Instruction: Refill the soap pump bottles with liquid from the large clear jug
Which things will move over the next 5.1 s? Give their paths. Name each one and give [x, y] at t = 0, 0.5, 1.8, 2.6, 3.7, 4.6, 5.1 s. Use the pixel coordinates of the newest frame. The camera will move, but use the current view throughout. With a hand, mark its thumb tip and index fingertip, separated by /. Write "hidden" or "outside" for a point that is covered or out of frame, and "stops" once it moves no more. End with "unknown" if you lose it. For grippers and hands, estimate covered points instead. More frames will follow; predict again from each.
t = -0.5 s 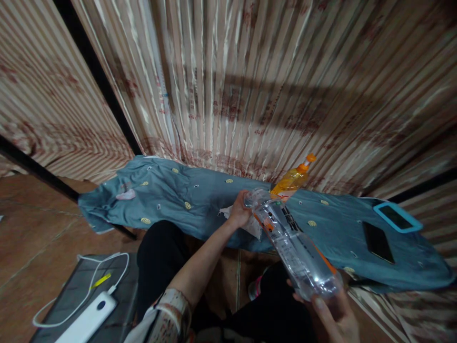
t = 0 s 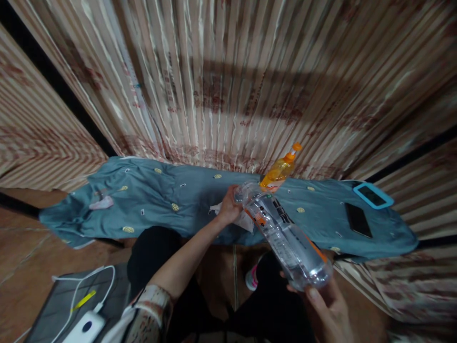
large clear plastic jug with orange label: [290, 241] [290, 242] [301, 249] [294, 248] [299, 247] [300, 251] [301, 251]
right hand: [303, 283]/[307, 262] [307, 283]/[312, 264] [318, 296]/[321, 272] [319, 290]/[317, 264] [323, 288]/[322, 267] [324, 297]/[325, 271] [324, 293]/[323, 272]

